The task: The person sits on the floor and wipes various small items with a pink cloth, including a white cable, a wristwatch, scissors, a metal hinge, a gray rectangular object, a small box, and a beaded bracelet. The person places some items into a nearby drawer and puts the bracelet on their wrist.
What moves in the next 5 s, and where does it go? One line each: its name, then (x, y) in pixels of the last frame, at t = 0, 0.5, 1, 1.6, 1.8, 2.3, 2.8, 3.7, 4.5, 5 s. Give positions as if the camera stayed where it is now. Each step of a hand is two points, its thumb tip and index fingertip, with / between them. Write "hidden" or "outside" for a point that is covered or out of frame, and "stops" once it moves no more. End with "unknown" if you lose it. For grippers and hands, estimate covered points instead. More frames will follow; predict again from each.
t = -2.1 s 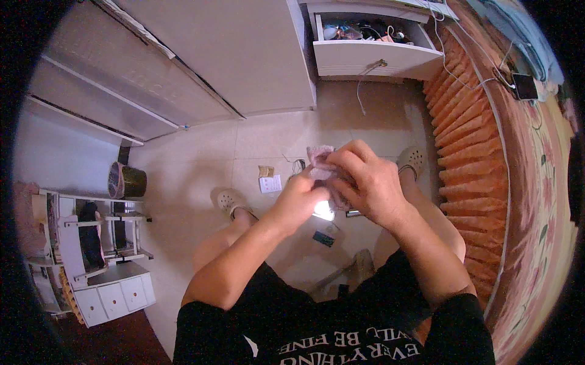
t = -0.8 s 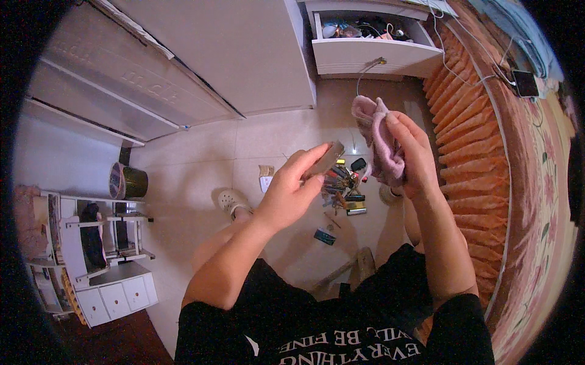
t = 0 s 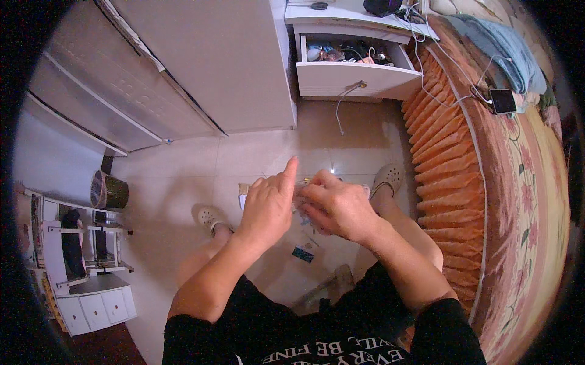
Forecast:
pink cloth: (306, 193) (338, 166) (313, 239) (311, 212) (320, 195) (296, 194) (287, 206) (274, 189) (290, 194) (285, 197)
metal hinge: (287, 177) (278, 175) (282, 172) (279, 175) (262, 166) (259, 171) (247, 170) (265, 168) (272, 182) (277, 187)
left hand: (283, 197)/(289, 159) (271, 171)/(286, 168) (274, 165)/(290, 171) (264, 157)/(295, 166) (251, 153)/(288, 156) (255, 156)/(293, 155) (244, 154)/(292, 152) (257, 155)/(276, 147) (263, 163)/(286, 158) (254, 163)/(289, 164)
right hand: (314, 200)/(311, 188) (343, 159)/(343, 152) (307, 227)/(300, 215) (304, 204)/(300, 192) (313, 184)/(311, 178) (294, 194)/(294, 178) (280, 193)/(283, 184) (290, 211)/(286, 197) (304, 210)/(297, 195) (300, 199)/(290, 186)

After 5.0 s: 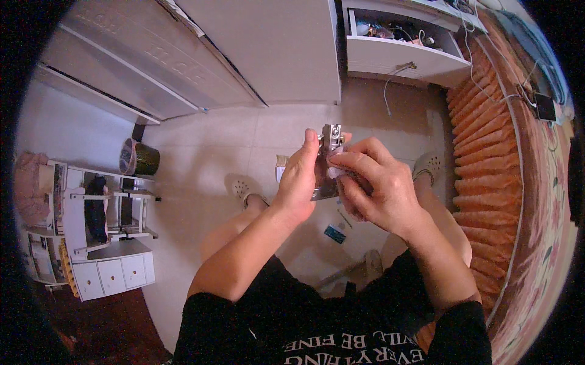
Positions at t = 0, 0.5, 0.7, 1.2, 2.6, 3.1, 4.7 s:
pink cloth: (339, 170) (360, 155) (349, 154) (346, 156) (346, 162) (425, 185) (451, 119)
metal hinge: (329, 159) (326, 161) (328, 167) (325, 167) (335, 166) (321, 144) hidden
left hand: (307, 131)/(344, 136) (304, 131)/(340, 140) (307, 136)/(341, 149) (307, 135)/(339, 152) (342, 181)/(341, 159) (321, 140)/(323, 140) (310, 210)/(312, 211)
right hand: (355, 174)/(347, 159) (370, 157)/(366, 141) (364, 167)/(354, 151) (367, 170)/(354, 156) (364, 176)/(356, 163) (386, 191)/(381, 184) (474, 105)/(454, 91)

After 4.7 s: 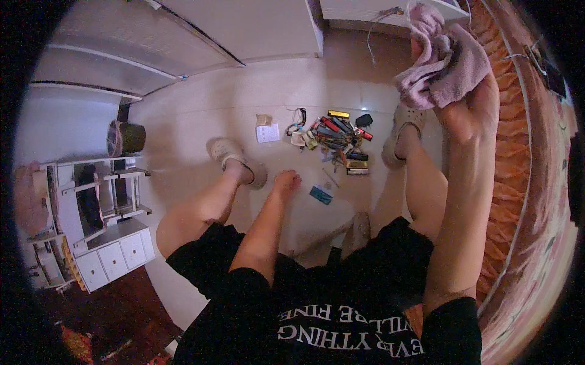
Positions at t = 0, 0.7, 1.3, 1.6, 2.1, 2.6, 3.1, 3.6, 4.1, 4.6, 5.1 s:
pink cloth: (441, 62) (430, 78) (413, 72) (370, 77) (322, 93) (347, 59) (338, 60) (313, 74) (269, 112) (266, 118) (273, 119)
gray rectangular block: hidden hidden (295, 122) (236, 99) (259, 114) (284, 123) (284, 120) (274, 119) (271, 133) (270, 138) (264, 139)
left hand: (294, 171)/(296, 172) (326, 143)/(327, 140) (288, 126)/(297, 105) (224, 105)/(247, 77) (239, 104)/(271, 95) (267, 112)/(293, 113) (268, 107)/(291, 105) (264, 105)/(286, 103) (262, 108)/(279, 113) (265, 108)/(286, 110) (261, 106)/(282, 107)
right hand: (472, 48)/(443, 27) (461, 60)/(426, 40) (432, 44)/(409, 41) (380, 53)/(369, 45) (313, 86)/(318, 67) (342, 67)/(348, 49) (341, 76)/(346, 55) (323, 95)/(324, 70) (297, 126)/(294, 98) (293, 129)/(294, 102) (290, 140)/(288, 110)

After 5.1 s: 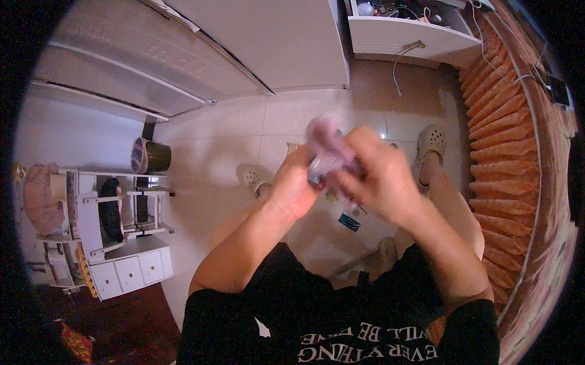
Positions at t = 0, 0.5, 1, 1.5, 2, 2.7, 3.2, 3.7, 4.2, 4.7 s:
pink cloth: (331, 151) (379, 119) (377, 137) (375, 135) (333, 148) (373, 122) (389, 119) (414, 173) (416, 191) (371, 241)
gray rectangular block: (316, 168) (330, 161) (329, 173) (313, 146) (310, 140) (330, 156) (326, 153) (364, 16) hidden hidden
left hand: (315, 138)/(332, 139) (323, 139)/(340, 152) (322, 149)/(338, 161) (304, 134)/(316, 142) (312, 138)/(322, 140) (324, 145)/(342, 146) (322, 146)/(335, 150) (371, 19)/(362, 11) (395, 10)/outside (350, 166)/(350, 161)
right hand: (345, 170)/(345, 144) (373, 119)/(376, 104) (369, 142)/(359, 120) (367, 130)/(367, 116) (343, 159)/(349, 132) (369, 133)/(377, 111) (392, 131)/(398, 118) (370, 178)/(366, 164) (371, 193)/(370, 183) (337, 258)/(336, 258)

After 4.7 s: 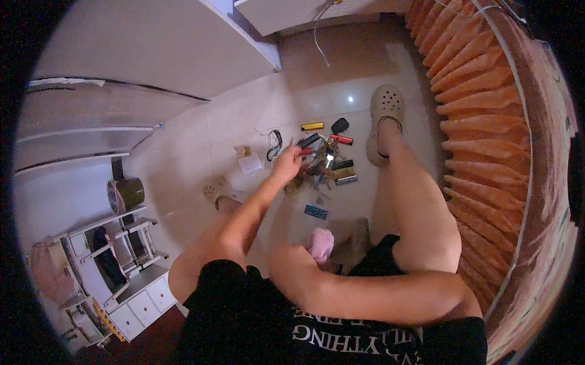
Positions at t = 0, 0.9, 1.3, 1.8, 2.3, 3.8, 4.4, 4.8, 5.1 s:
pink cloth: (321, 246) (341, 248) (342, 252) (330, 189) (242, 133) (252, 186) (253, 170) (267, 153) (265, 150)
white and blue foil sachet: hidden (315, 145) (314, 147) (270, 119) (211, 161) (224, 200) (209, 163) (209, 172) (221, 177)
left hand: (300, 156)/(300, 151) (310, 153)/(304, 145) (315, 151)/(304, 146) (261, 130)/(264, 124) (202, 172)/(210, 157) (208, 184)/(216, 174) (203, 176)/(207, 166) (203, 181)/(207, 169) (211, 186)/(214, 177)
right hand: (285, 271)/(286, 270) (305, 264)/(309, 263) (310, 273)/(313, 270) (284, 221)/(282, 212) (233, 140)/(241, 116) (232, 185)/(243, 174) (225, 163)/(233, 150) (244, 117)/(244, 126) (245, 128)/(252, 121)

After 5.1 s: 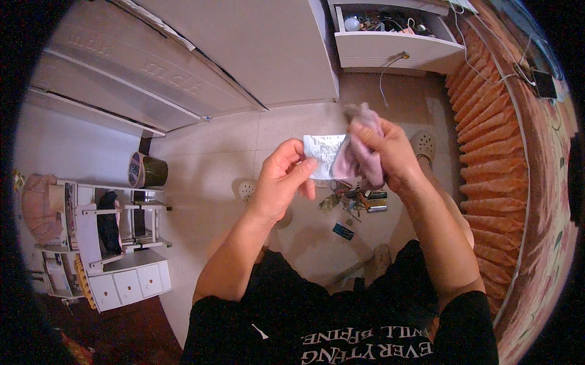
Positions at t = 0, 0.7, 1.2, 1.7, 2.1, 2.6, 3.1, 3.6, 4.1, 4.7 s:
pink cloth: (362, 146) (381, 114) (359, 153) (344, 140) (380, 133) (369, 134) (350, 139) (376, 118) (353, 142) (331, 158)
white and blue foil sachet: (324, 156) (323, 144) (327, 153) (322, 167) (325, 160) (336, 168) (330, 167) (337, 171) (333, 171) (311, 172)
left hand: (312, 161)/(315, 156) (297, 162)/(301, 149) (317, 163)/(312, 152) (332, 169)/(335, 165) (326, 169)/(327, 165) (337, 174)/(337, 171) (316, 161)/(321, 157) (324, 167)/(321, 172) (323, 164)/(327, 170) (310, 157)/(326, 160)
right hand: (359, 124)/(352, 124) (393, 108)/(385, 101) (359, 130)/(343, 124) (339, 146)/(341, 130) (383, 104)/(370, 110) (364, 121)/(360, 117) (339, 152)/(340, 132) (368, 117)/(369, 108) (342, 150)/(339, 132) (332, 158)/(337, 144)

